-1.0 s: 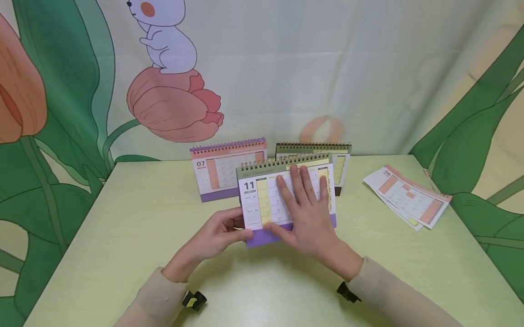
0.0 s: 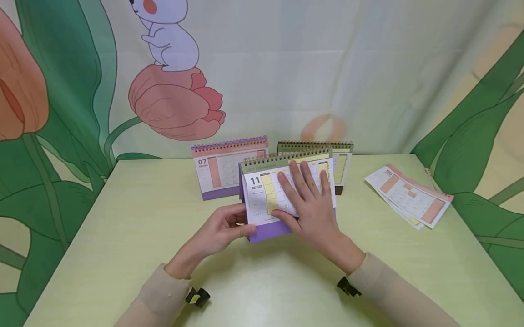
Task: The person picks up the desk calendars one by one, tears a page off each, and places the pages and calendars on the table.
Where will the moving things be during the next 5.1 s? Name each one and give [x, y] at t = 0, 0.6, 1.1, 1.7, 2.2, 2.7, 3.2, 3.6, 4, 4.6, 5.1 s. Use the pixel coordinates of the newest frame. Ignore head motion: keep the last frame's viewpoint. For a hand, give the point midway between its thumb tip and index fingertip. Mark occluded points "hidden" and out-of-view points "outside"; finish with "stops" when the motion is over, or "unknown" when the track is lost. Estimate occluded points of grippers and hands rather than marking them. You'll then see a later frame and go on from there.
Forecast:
purple desk calendar with green-topped pages: [289, 197] [287, 195] [287, 191] [286, 187] [287, 182] [284, 178] [279, 176] [274, 172] [272, 172] [278, 173] [272, 170]
November calendar page: [289, 190] [287, 188] [287, 184] [286, 180] [286, 174] [284, 170] [282, 167] [280, 162] [280, 162] [285, 162] [288, 156]
left hand: [254, 213] [252, 207] [251, 203] [253, 201] [254, 198] [252, 197] [249, 195] [247, 194] [245, 192] [249, 193] [246, 189]
right hand: [269, 190] [270, 194] [271, 198] [271, 198] [273, 194] [272, 193] [275, 188] [276, 184] [279, 186] [287, 188] [285, 177]

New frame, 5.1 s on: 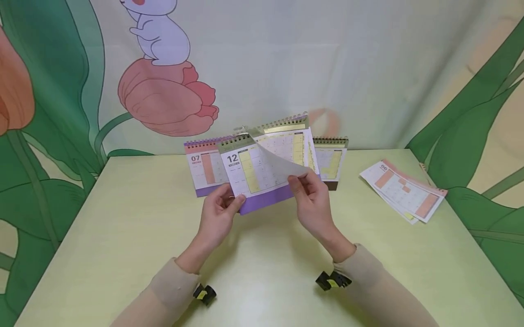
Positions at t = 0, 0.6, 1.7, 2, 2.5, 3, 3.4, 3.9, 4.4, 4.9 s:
November calendar page: [282, 153] [278, 153] [268, 168] [268, 167] [264, 166] [267, 167] [267, 168] [266, 171] [262, 173] [258, 177]
left hand: [240, 186] [235, 187] [233, 190] [231, 191] [229, 189] [233, 188] [232, 187] [228, 189] stops
right hand: [279, 174] [281, 174] [298, 172] [298, 169] [288, 171] [292, 171] [290, 169] [288, 171] [280, 183] [278, 192]

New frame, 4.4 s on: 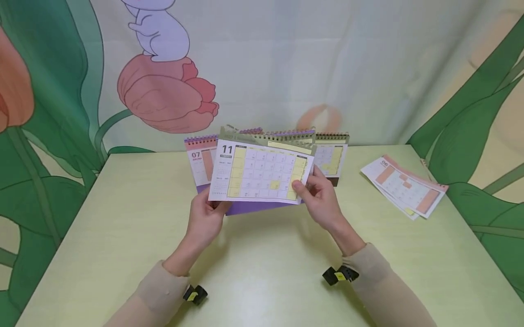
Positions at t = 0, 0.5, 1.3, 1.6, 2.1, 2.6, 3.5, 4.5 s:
purple desk calendar with green-topped pages: [267, 173] [267, 172] [265, 166] [265, 160] [261, 166] [256, 166] [245, 163] [243, 166]
November calendar page: [263, 170] [259, 174] [252, 208] [258, 191] [271, 175] [286, 167] [313, 170] [409, 173]
left hand: [231, 187] [230, 187] [224, 188] [227, 185] [224, 185] [223, 182] [216, 180] [213, 182]
right hand: [281, 179] [279, 188] [278, 202] [282, 194] [289, 186] [301, 179] [327, 178] [405, 184]

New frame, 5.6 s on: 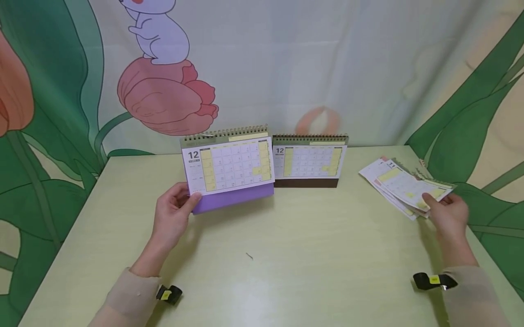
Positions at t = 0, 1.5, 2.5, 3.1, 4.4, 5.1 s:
purple desk calendar with green-topped pages: [229, 169] [235, 165] [237, 166] [235, 167] [221, 169] [193, 172]
tiny paper scrap: [250, 255] [251, 255] [258, 252] [326, 209] hidden hidden
left hand: [201, 187] [208, 183] [211, 184] [208, 185] [194, 187] [172, 190]
right hand: [409, 190] [253, 248] [260, 241] [317, 205] [388, 191] [368, 186]

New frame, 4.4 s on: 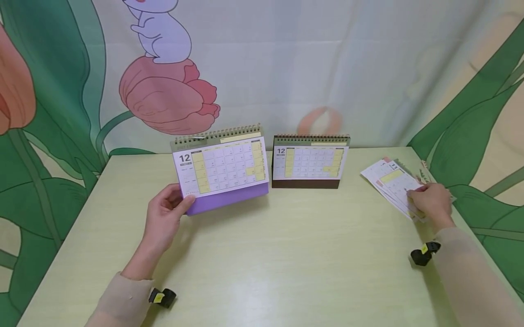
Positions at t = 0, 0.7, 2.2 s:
purple desk calendar with green-topped pages: [222, 169] [194, 172] [131, 176]
left hand: [195, 186] [173, 189] [119, 195]
right hand: [390, 192] [369, 188] [347, 192]

